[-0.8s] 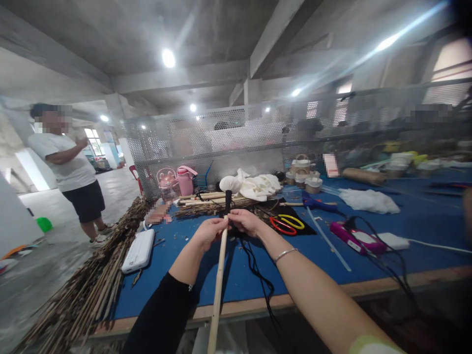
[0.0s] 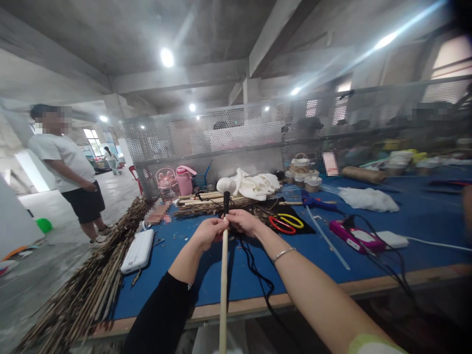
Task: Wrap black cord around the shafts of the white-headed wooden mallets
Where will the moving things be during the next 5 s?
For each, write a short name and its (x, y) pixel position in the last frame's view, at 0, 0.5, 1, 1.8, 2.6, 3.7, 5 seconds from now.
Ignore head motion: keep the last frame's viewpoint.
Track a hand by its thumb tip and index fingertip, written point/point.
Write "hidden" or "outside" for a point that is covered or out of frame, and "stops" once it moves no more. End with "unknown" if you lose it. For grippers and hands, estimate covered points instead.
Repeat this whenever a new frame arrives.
white-headed wooden mallet: (225, 252) (222, 253) (227, 248) (225, 249) (225, 248) (223, 250) (192, 247)
black cord: (251, 264) (252, 264) (250, 259) (250, 260) (251, 259) (249, 258) (238, 295)
left hand: (232, 221)/(226, 228) (232, 223)/(224, 230) (231, 221)/(227, 229) (232, 223)/(224, 231) (232, 224)/(224, 231) (231, 223)/(226, 229) (195, 206)/(196, 210)
right hand: (224, 216)/(226, 220) (224, 218)/(229, 222) (224, 216)/(228, 220) (223, 218)/(228, 222) (222, 219)/(229, 222) (224, 217)/(228, 220) (241, 280)/(241, 282)

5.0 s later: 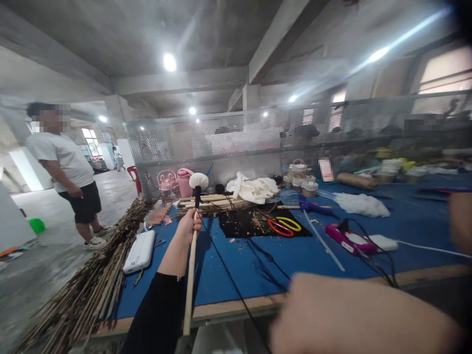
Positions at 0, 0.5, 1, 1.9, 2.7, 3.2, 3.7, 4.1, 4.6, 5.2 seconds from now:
white-headed wooden mallet: (193, 248) (193, 250) (195, 250) (206, 253) (204, 254) (211, 251) (214, 251) (217, 251) (226, 250) (225, 254)
black cord: (240, 293) hidden hidden (247, 263) (246, 258) (245, 254) (249, 256) (249, 257) stops
left hand: (197, 208)/(198, 212) (199, 210)/(199, 214) (202, 211)/(202, 215) (215, 215)/(214, 220) (216, 215)/(215, 220) (223, 215)/(221, 221) unknown

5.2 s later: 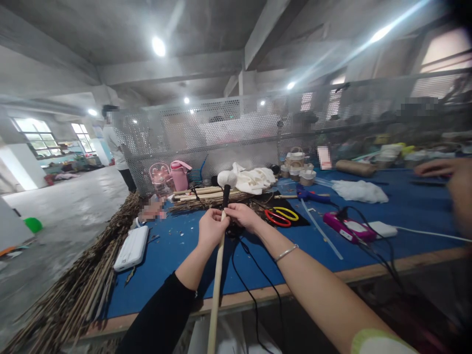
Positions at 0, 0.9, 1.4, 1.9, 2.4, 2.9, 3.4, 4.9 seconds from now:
left hand: (229, 218)/(223, 216) (231, 215)/(224, 215) (228, 209)/(226, 213) (230, 215)/(223, 219) (230, 217)/(227, 222) (233, 221)/(223, 226) (229, 217)/(225, 223) (231, 220)/(222, 227)

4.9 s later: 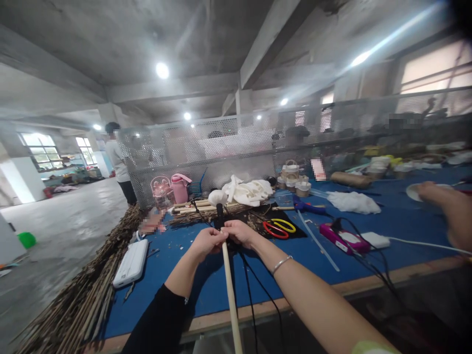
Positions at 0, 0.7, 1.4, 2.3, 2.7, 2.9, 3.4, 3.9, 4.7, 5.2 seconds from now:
white-headed wooden mallet: (226, 260) (223, 258) (224, 259) (228, 259) (226, 259) (223, 258) (205, 260) (205, 261) (205, 262) (215, 259)
black cord: (246, 265) (246, 264) (246, 265) (246, 265) (246, 264) (247, 265) (246, 262) (249, 261) (255, 270) (255, 268)
left hand: (229, 232)/(221, 240) (228, 231)/(223, 238) (229, 231)/(228, 237) (230, 228)/(224, 237) (231, 231)/(223, 236) (229, 228)/(226, 232) (211, 221)/(215, 226) (216, 221)/(216, 230) (217, 228)/(216, 232) (227, 225)/(225, 228)
right hand: (220, 230)/(228, 232) (221, 227)/(226, 230) (222, 225)/(225, 230) (222, 225)/(228, 229) (221, 225)/(226, 230) (223, 226)/(221, 227) (223, 227)/(221, 226) (230, 212)/(231, 209) (218, 227)/(220, 230) (221, 224)/(218, 225)

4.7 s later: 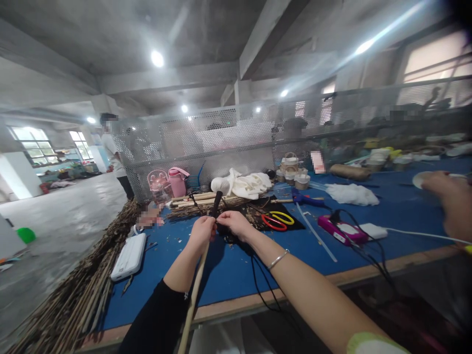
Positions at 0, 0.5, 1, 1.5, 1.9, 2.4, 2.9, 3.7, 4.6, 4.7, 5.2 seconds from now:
white-headed wooden mallet: (204, 255) (213, 251) (219, 250) (226, 248) (226, 251) (226, 252) (213, 257) (212, 256) (221, 255) stops
left hand: (215, 221)/(214, 225) (225, 217)/(223, 221) (228, 221)/(220, 227) (227, 222)/(227, 227) (229, 225)/(222, 230) (227, 225)/(226, 229) (221, 223)/(221, 226) (225, 221)/(221, 228) (227, 223)/(222, 230) (227, 222)/(224, 229) (228, 226)/(220, 231)

